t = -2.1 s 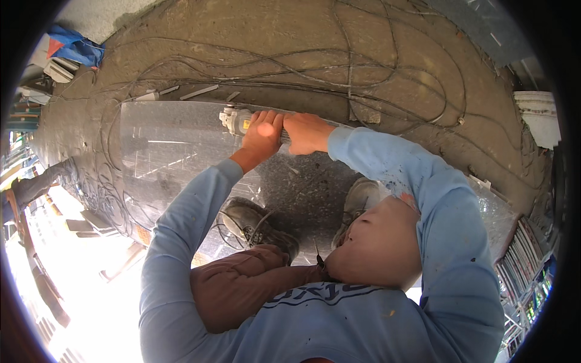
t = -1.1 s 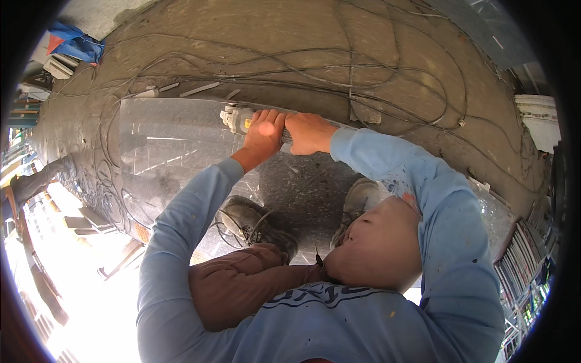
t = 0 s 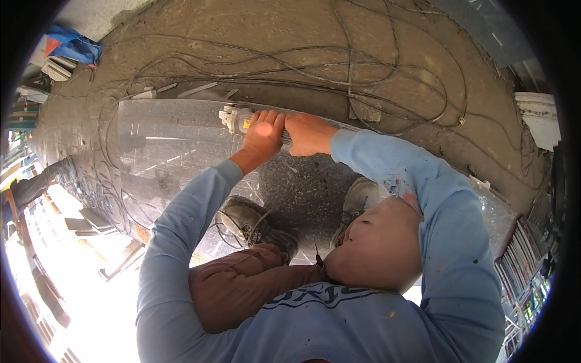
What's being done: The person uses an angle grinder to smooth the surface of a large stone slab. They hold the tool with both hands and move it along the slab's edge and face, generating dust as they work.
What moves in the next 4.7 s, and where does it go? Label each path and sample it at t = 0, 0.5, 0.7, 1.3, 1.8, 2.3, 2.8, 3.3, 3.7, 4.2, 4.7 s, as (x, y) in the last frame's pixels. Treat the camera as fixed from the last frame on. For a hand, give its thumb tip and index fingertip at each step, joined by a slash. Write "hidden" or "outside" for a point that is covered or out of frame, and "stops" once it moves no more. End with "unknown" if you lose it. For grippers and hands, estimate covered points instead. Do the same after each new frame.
left hand: (277, 132)/(285, 116) (271, 127)/(278, 114) (266, 129)/(272, 113) (279, 130)/(288, 116) (269, 128)/(274, 113) (283, 131)/(292, 117) (271, 128)/(276, 112) (284, 131)/(291, 117) (276, 130)/(281, 114) (276, 133)/(282, 114) (279, 132)/(288, 115)
right hand: (298, 146)/(292, 130) (289, 143)/(284, 128) (282, 141)/(277, 126) (299, 147)/(295, 129) (285, 141)/(280, 125) (303, 149)/(301, 130) (287, 140)/(283, 125) (303, 148)/(300, 130) (292, 145)/(289, 128) (293, 146)/(290, 131) (298, 146)/(294, 129)

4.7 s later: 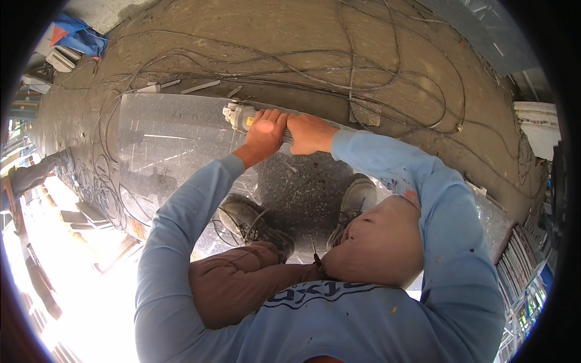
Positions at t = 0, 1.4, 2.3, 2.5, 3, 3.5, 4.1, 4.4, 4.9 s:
grey corded angle grinder: (249, 119) (247, 118) (255, 121) (254, 122) (254, 119) (248, 118) (262, 121) (257, 120) (254, 120)
left hand: (280, 131)/(289, 115) (278, 130)/(284, 116) (285, 132)/(293, 118) (286, 131)/(293, 120) (286, 127)/(293, 114) (278, 126)/(286, 114) (292, 131)/(300, 119) (287, 128)/(295, 119) (285, 128)/(292, 118)
right hand: (298, 146)/(294, 129) (296, 144)/(293, 127) (302, 146)/(302, 130) (301, 147)/(302, 130) (302, 144)/(302, 126) (294, 141)/(293, 124) (310, 149)/(312, 128) (304, 147)/(305, 129) (301, 146)/(302, 127)

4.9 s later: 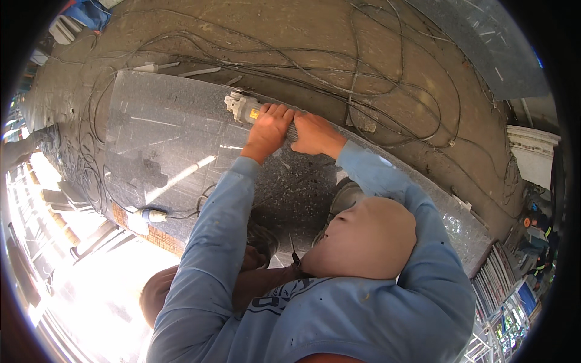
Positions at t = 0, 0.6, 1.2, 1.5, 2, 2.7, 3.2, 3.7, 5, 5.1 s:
grey corded angle grinder: (253, 112) (258, 114) (256, 113) (265, 117) (256, 113) (269, 118) (257, 113) (268, 117) stops
left hand: (284, 123)/(292, 114) (289, 126)/(296, 118) (288, 125)/(295, 116) (295, 130)/(306, 119) (289, 124)/(295, 116) (302, 132)/(309, 118) (288, 124)/(296, 112) (300, 130)/(307, 118) (296, 130)/(307, 119) (293, 128)/(304, 117)
right hand: (298, 143)/(301, 125) (301, 148)/(305, 127) (301, 145)/(304, 125) (310, 151)/(314, 129) (301, 144)/(305, 125) (314, 151)/(319, 130) (301, 143)/(304, 124) (313, 150)/(316, 130) (312, 151)/(314, 132) (309, 149)/(311, 131)

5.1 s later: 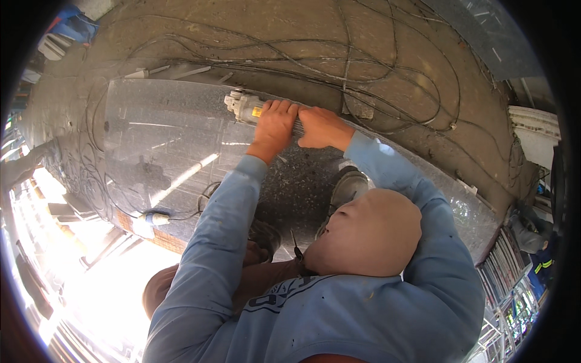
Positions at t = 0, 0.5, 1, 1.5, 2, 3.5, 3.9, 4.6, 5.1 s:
left hand: (287, 121)/(296, 108) (279, 120)/(288, 107) (288, 122)/(298, 110) (280, 120)/(289, 107) (295, 124)/(303, 112) (282, 120)/(291, 108) (291, 123)/(300, 111) (281, 119)/(289, 108) (298, 126)/(307, 115)
right hand: (304, 141)/(305, 122) (295, 137)/(296, 119) (305, 141)/(306, 123) (297, 137)/(296, 120) (312, 143)/(313, 125) (299, 138)/(299, 120) (308, 142)/(308, 123) (296, 137)/(298, 120) (316, 146)/(317, 128)

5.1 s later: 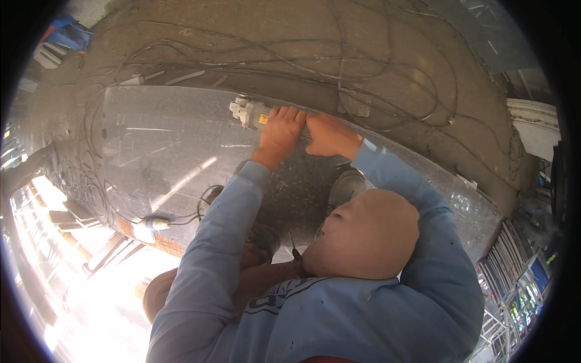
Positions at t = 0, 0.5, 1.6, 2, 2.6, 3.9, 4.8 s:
grey corded angle grinder: (261, 117) (249, 113) (248, 113) (258, 115) (251, 113) stops
left hand: (294, 127)/(302, 116) (280, 122)/(289, 110) (279, 122)/(287, 110) (291, 126)/(300, 115) (282, 123)/(291, 112) stops
right hand: (312, 146)/(313, 129) (299, 139)/(299, 123) (296, 139)/(296, 122) (308, 145)/(309, 127) (299, 140)/(299, 123) stops

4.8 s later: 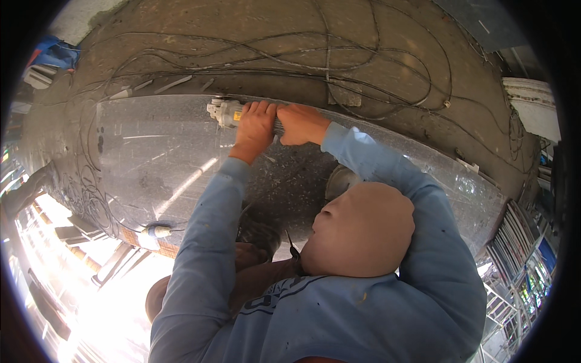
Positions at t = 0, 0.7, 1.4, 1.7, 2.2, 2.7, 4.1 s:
grey corded angle grinder: (237, 114) (260, 117) (259, 116) (256, 118) (243, 115) (258, 118) (252, 116)
left hand: (269, 122)/(276, 110) (294, 126)/(300, 111) (293, 126)/(297, 110) (294, 128)/(297, 113) (277, 122)/(283, 110) (293, 126)/(299, 113) (287, 123)/(290, 114)
right hand: (287, 138)/(286, 120) (310, 142)/(309, 121) (307, 141)/(303, 119) (309, 143)/(308, 125) (295, 138)/(294, 121) (312, 143)/(312, 126) (301, 140)/(303, 121)

